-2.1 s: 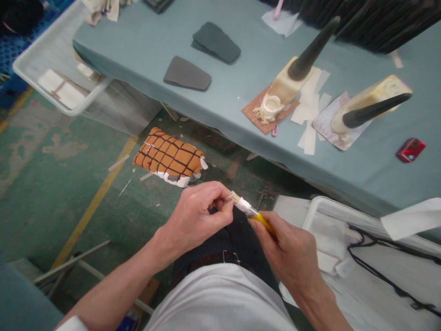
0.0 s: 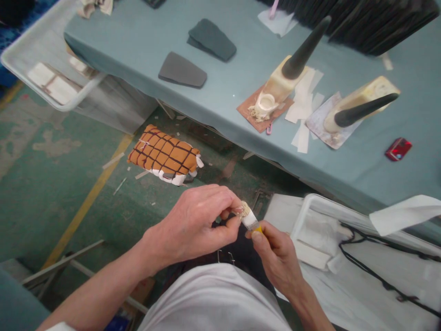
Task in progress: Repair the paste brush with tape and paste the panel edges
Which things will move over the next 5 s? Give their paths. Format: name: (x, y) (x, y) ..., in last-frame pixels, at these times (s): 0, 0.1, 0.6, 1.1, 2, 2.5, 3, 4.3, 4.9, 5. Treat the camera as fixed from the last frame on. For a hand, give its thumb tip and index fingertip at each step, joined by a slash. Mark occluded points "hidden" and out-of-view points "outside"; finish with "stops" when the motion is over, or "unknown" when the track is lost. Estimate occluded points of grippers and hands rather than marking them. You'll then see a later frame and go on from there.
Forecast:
yellow-handled paste brush: (255, 226) (255, 226) (246, 221) (260, 218) (261, 235) (242, 227) (230, 235) (232, 239) (246, 240) (251, 237)
left hand: (231, 213)/(235, 218) (229, 212)/(233, 217) (220, 203)/(221, 211) (210, 197)/(202, 210) (226, 215)/(216, 240) (263, 248)/(264, 213) (198, 186)/(246, 207) (203, 243)/(200, 246) (167, 225)/(154, 233) (163, 210)/(154, 217)
right hand: (250, 229)/(251, 247) (249, 228)/(250, 245) (242, 225)/(244, 242) (256, 222)/(254, 242) (258, 238)/(256, 252) (245, 240)/(244, 254) (231, 239)/(234, 260) (224, 242)/(239, 258) (242, 244)/(248, 263) (250, 242)/(253, 262)

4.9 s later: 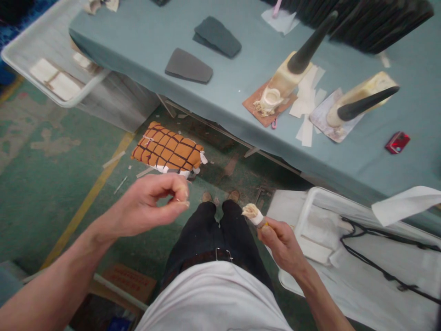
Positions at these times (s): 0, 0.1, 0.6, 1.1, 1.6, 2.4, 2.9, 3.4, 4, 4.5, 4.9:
yellow-handled paste brush: (260, 222) (265, 219) (242, 206) (232, 210) (234, 213) (232, 210) (220, 201) (217, 201) (216, 215) (197, 200) (193, 205)
left hand: (189, 202)/(177, 210) (184, 190)/(174, 198) (262, 209)/(264, 212) (255, 217)/(259, 219) (253, 215)/(265, 223) (244, 207)/(258, 205) (229, 197)/(239, 197) (216, 199)/(233, 192) (214, 211)/(220, 209) (205, 199)/(216, 196) (204, 210)/(219, 199)
right hand: (258, 224)/(262, 245) (267, 222)/(268, 244) (243, 214)/(240, 239) (249, 211)/(251, 200) (233, 214)/(234, 211) (236, 211)/(234, 210) (235, 208)/(230, 205) (235, 205)/(230, 217) (232, 230)/(233, 245) (227, 222)/(236, 234) (234, 208)/(234, 226)

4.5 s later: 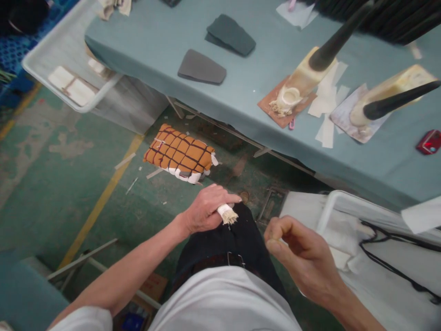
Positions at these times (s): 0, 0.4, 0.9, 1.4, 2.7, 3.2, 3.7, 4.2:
yellow-handled paste brush: (223, 209) (225, 217) (238, 217) (300, 214) (313, 108) (278, 82) (291, 87) (302, 82)
left hand: (232, 208)/(242, 205) (239, 223)/(251, 210) (255, 227)/(266, 219) (297, 215)/(343, 202) (350, 115)/(326, 109) (308, 83)/(294, 88) (318, 80)/(303, 89) (330, 74)/(311, 88)
right hand: (265, 237)/(273, 249) (269, 221)/(269, 241) (254, 203)/(253, 201) (337, 187)/(302, 190) (356, 103)/(329, 111) (303, 75)/(301, 81) (323, 65)/(308, 91) (344, 82)/(340, 108)

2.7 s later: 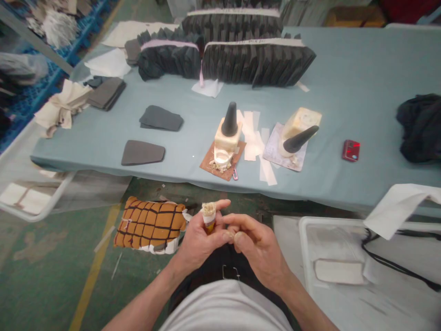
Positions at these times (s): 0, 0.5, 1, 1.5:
yellow-handled paste brush: (209, 222) (181, 194) (194, 196) (201, 189)
left hand: (233, 232)/(228, 205) (201, 197)/(202, 187) (210, 188)/(208, 186) (217, 180)/(216, 181)
right hand: (227, 231)/(219, 227) (190, 199)/(193, 201) (206, 179)/(207, 196) (233, 179)/(240, 198)

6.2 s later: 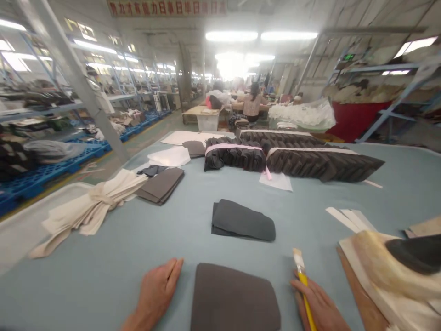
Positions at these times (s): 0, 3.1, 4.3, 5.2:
yellow-handled paste brush: (304, 283) outside hidden hidden
right hand: (301, 301)/(293, 284) outside unknown

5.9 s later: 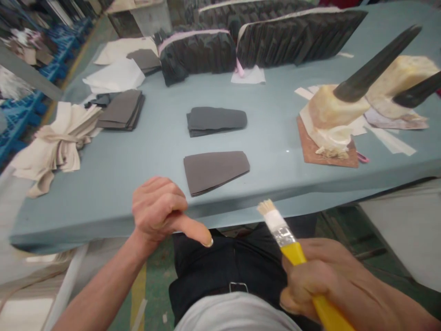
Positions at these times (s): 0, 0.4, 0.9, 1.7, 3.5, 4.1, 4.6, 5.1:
yellow-handled paste brush: (262, 247) (261, 248) (259, 242) hidden (288, 234) (298, 230) outside outside
left hand: (222, 240)/(187, 213) (232, 243)/(200, 218) (237, 239)/(206, 215) (225, 253)/(200, 216) (233, 213)/(222, 222) (251, 213)/(252, 225) (263, 208)/(252, 228) (384, 239)/(353, 252)

